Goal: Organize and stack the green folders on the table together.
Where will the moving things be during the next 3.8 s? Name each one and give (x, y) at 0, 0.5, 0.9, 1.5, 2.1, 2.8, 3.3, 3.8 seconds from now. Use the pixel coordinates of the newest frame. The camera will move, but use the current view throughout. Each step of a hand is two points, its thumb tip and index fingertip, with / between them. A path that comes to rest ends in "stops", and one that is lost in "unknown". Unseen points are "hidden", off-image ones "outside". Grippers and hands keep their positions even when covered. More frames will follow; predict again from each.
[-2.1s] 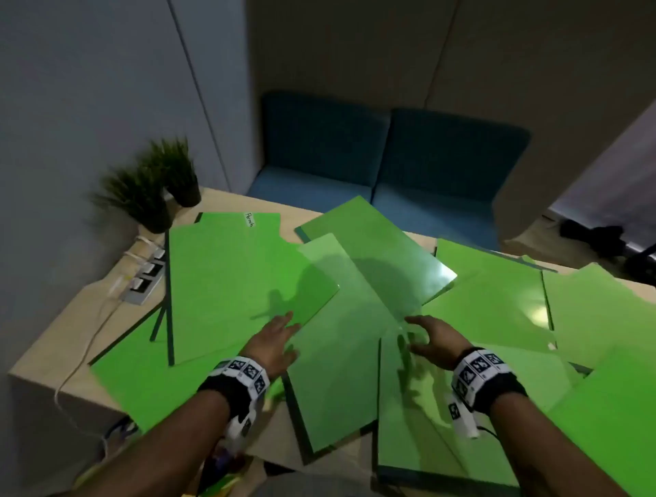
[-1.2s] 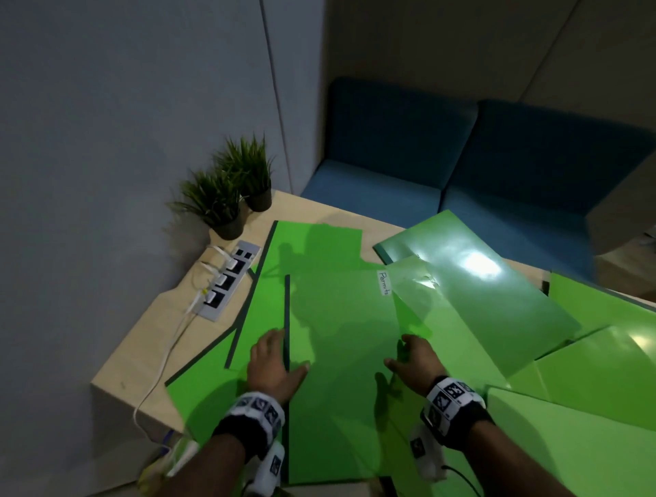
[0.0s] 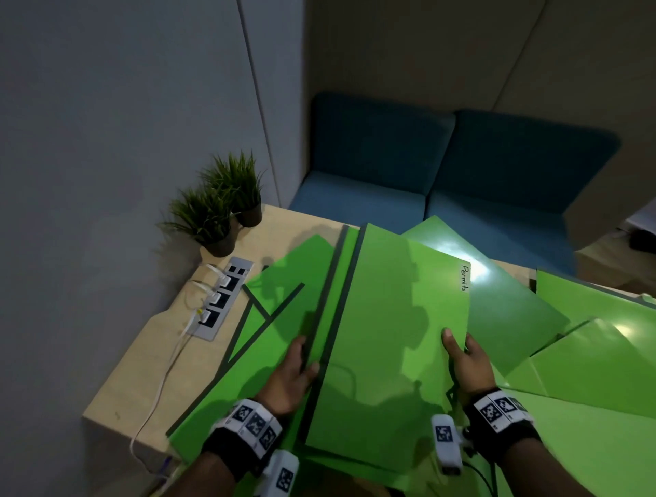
green folder with white Permits label: (395, 343) (458, 362) (464, 366) (476, 371) (476, 369) (515, 384) (594, 364) hidden
bright green folder with dark spine: (330, 323) (400, 471) (403, 456) (416, 454) hidden hidden hidden hidden
bunch of bright green folders with grey spines: (282, 328) (302, 375) (302, 344) (318, 334) (339, 323) (380, 271) (467, 339) (481, 387)
left hand: (316, 361)/(306, 334) (276, 375)/(231, 345) (276, 347)/(220, 343) (298, 320)/(244, 318) (298, 300)/(285, 298) (334, 260)/(332, 251) (414, 309)/(415, 288) (438, 303)/(406, 272)
right hand: (444, 324)/(464, 334) (515, 345)/(527, 366) (520, 356)/(531, 374) (524, 371)/(545, 377) (529, 363)/(533, 363) (571, 371)/(595, 368) (588, 359)/(588, 355) (540, 373)/(528, 357)

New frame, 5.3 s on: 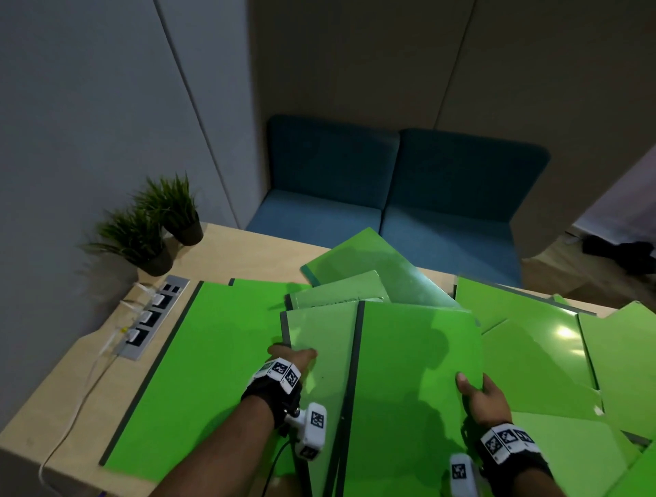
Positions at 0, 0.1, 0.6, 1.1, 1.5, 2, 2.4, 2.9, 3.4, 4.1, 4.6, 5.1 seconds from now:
bunch of bright green folders with grey spines: (412, 400) (412, 400) (416, 385) (437, 403) hidden hidden hidden hidden hidden hidden hidden hidden
pair of pale green folders: (326, 374) (325, 373) (318, 346) (352, 336) (399, 400) (372, 395) (369, 399) (398, 403) (399, 401) (397, 401) (437, 384) hidden
pair of bright green folders: (205, 374) (205, 374) (205, 374) (205, 374) (205, 374) (205, 374) (205, 374) (236, 383) (261, 371) (233, 354) (357, 363) (425, 405)
left hand: (319, 354)/(284, 356) (317, 353)/(289, 358) (286, 314)/(278, 314) (308, 280)/(302, 269) (358, 366)/(329, 353) (355, 300)/(342, 292) (318, 313)/(309, 285) (193, 400)/(139, 398) (239, 375)/(197, 367) (195, 352)/(183, 342) (313, 363)/(304, 347) (366, 432)/(332, 365)
right hand: (456, 375)/(481, 374) (456, 375)/(480, 374) (461, 376)/(483, 376) (454, 361)/(469, 371) (445, 366)/(462, 367) (412, 362)/(414, 348) (405, 366)/(416, 356) (443, 366)/(449, 365) (439, 366)/(447, 369) (439, 367)/(445, 367) (439, 369)/(443, 373) (436, 363)/(454, 369)

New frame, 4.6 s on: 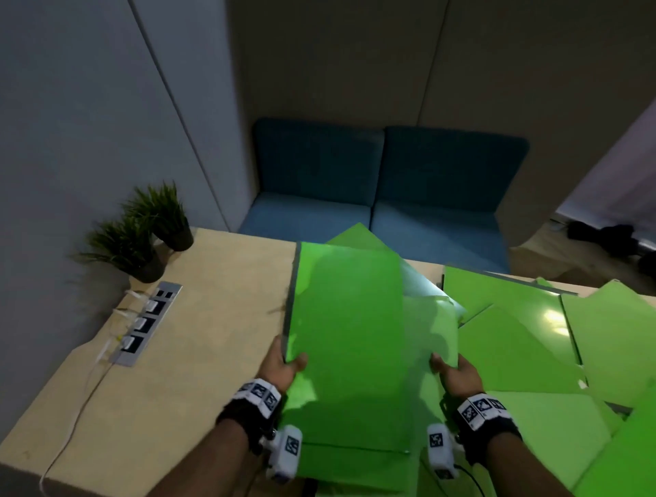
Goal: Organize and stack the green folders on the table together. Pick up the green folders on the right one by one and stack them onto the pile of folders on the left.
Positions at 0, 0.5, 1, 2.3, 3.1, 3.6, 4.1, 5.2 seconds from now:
pair of bright green folders: (346, 348) (393, 390) (377, 377) (279, 385) (271, 387) (267, 390) stops
green folder with teal spine: (410, 272) (410, 272) (410, 272) (371, 289) (445, 404) (463, 486) (439, 458) (432, 448)
left hand: (308, 357)/(299, 342) (363, 419)/(327, 358) (408, 292)/(395, 280) (239, 371)/(225, 378) (239, 373)/(211, 390) (241, 376)/(213, 398) (241, 388)/(223, 405) (244, 388)/(227, 400)
right hand: (431, 355)/(435, 359) (426, 349)/(445, 355) (413, 359)/(432, 345) (424, 311)/(448, 292) (494, 368)/(509, 345) (477, 430)/(475, 383) (470, 405)/(454, 361) (478, 397)/(454, 367)

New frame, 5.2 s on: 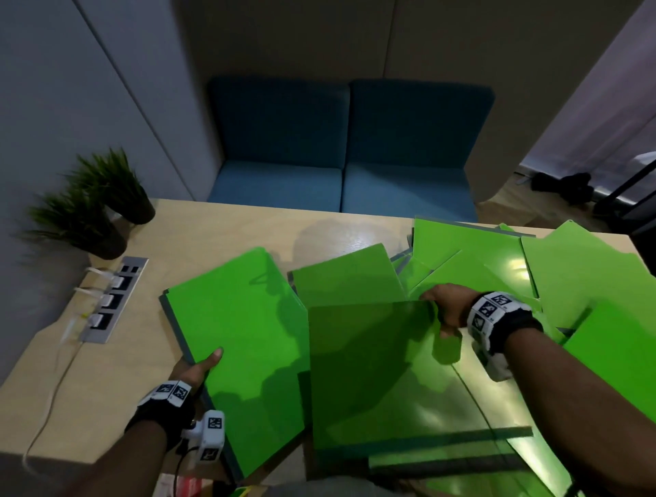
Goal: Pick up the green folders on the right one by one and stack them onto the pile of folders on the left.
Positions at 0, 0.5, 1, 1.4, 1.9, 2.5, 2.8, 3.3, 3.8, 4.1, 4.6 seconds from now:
pair of bright green folders: (244, 354) (256, 376) (185, 324) hidden hidden hidden hidden hidden hidden hidden hidden
green folder with teal spine: (400, 377) (319, 203) (272, 328) (261, 361) (264, 359) (266, 368) (256, 370) (258, 377) (259, 332) (331, 333) (367, 351)
pale green folder with dark spine: (441, 461) (349, 350) (285, 439) (245, 445) (283, 269) (287, 280) (278, 279) hidden hidden hidden hidden
vivid green folder with grey spine: (610, 354) (610, 354) (610, 354) (610, 354) (610, 354) (610, 354) (610, 354) (610, 354) (610, 354) (610, 354) (602, 402)
left hand: (223, 351)/(208, 364) (222, 365)/(215, 351) (196, 338)/(194, 349) (222, 369)/(198, 351) (230, 352)/(203, 351) (235, 351)/(212, 358) (227, 352)/(202, 354) (222, 359)/(191, 364) (225, 327)/(218, 321) (310, 320)/(295, 314) (339, 332)/(321, 334)
right hand: (445, 334)/(424, 311) (362, 234)/(366, 217) (302, 330)/(323, 306) (291, 318)/(307, 298) (294, 316)/(312, 310) (295, 330)/(317, 311) (321, 338)/(323, 320) (319, 362)/(328, 339) (304, 288)/(328, 277) (390, 289)/(394, 283) (527, 405)/(498, 348)

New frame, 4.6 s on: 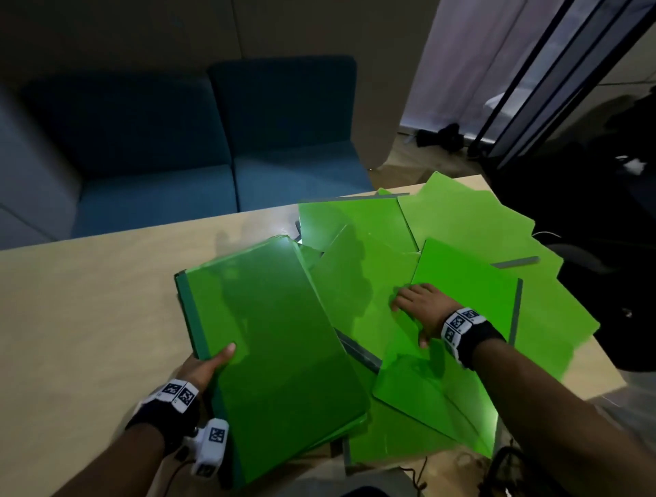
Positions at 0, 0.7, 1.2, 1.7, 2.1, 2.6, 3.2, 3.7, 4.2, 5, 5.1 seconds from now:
green folder with teal spine: (275, 354) (250, 351) hidden hidden hidden hidden hidden hidden hidden hidden hidden
vivid green folder with grey spine: (451, 343) (362, 287) (252, 354) (206, 367) (175, 392) (154, 405) (161, 384) (262, 355) (263, 355) (194, 303) (212, 280)
olive green folder: (261, 300) (261, 300) (261, 300) (261, 300) (261, 300) (231, 311) (240, 291) hidden hidden hidden hidden
bunch of lime green folders with grey spines: (364, 287) (364, 287) (364, 287) (364, 287) (364, 287) (364, 287) (364, 287) (370, 307) (370, 306) (285, 350) (274, 358)
left hand: (237, 347)/(223, 353) (224, 349)/(205, 360) (197, 346)/(199, 346) (176, 373)/(162, 362) (141, 389)/(129, 404) (113, 409)/(89, 433) (104, 385)/(97, 421) (220, 346)/(189, 373) (219, 348)/(184, 372) (197, 340)/(194, 368) (196, 346)/(196, 363)
right hand: (424, 351)/(394, 308) (349, 235)/(350, 220) (283, 287)/(301, 275) (236, 297)/(253, 279) (199, 322)/(226, 299) (242, 323)/(268, 294) (268, 258)/(275, 245) (379, 276)/(401, 247) (380, 258)/(398, 239) (319, 302)/(338, 286) (306, 309)/(323, 277)

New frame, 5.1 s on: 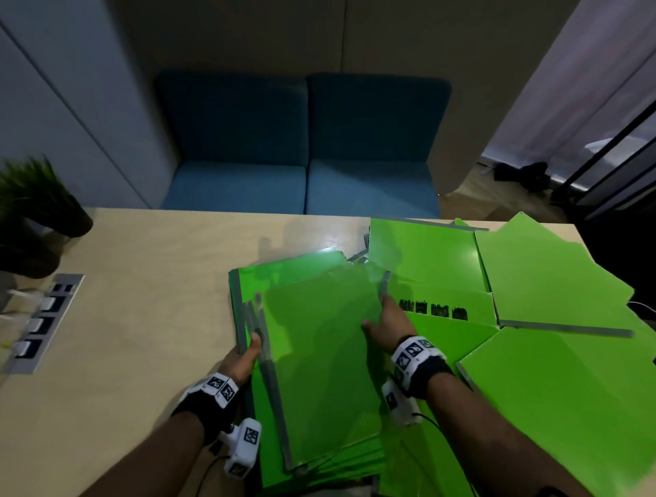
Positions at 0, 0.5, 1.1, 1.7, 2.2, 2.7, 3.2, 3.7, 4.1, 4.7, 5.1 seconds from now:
vivid green folder with grey spine: (282, 275) (290, 276) (292, 275) (286, 276) (281, 277) (264, 282) (269, 281) (274, 280) (278, 284) (276, 284) (268, 286)
bunch of lime green folders with grey spines: (323, 364) (315, 378) (311, 376) (302, 379) (300, 382) (281, 397) hidden hidden hidden hidden hidden
bunch of lime green folders with grey spines: (559, 400) (559, 400) (497, 438) (466, 414) (470, 320) (352, 260) (258, 348) (253, 379) (274, 392) (289, 400) (283, 411)
green folder with black scribbles: (446, 348) (446, 348) (446, 348) (446, 348) (446, 348) (446, 348) (446, 348) (446, 348) (446, 348) (425, 375) (387, 266)
left hand: (255, 332)/(249, 347) (273, 341)/(246, 359) (272, 335)/(242, 354) (264, 341)/(237, 355) (265, 338)/(242, 359) (261, 341)/(236, 358) (256, 352)/(240, 348) (254, 360)/(236, 349) (258, 360)/(238, 361) (258, 361)/(233, 363) (255, 363)/(235, 368)
right hand: (362, 323)/(384, 296) (440, 309)/(430, 293) (430, 345)/(449, 327) (456, 340)/(504, 337) (508, 270)/(515, 263) (403, 209)/(415, 220) (332, 294)/(356, 262) (262, 324)/(262, 295) (354, 287)/(359, 263) (451, 317)/(487, 314) (441, 207)/(461, 190)

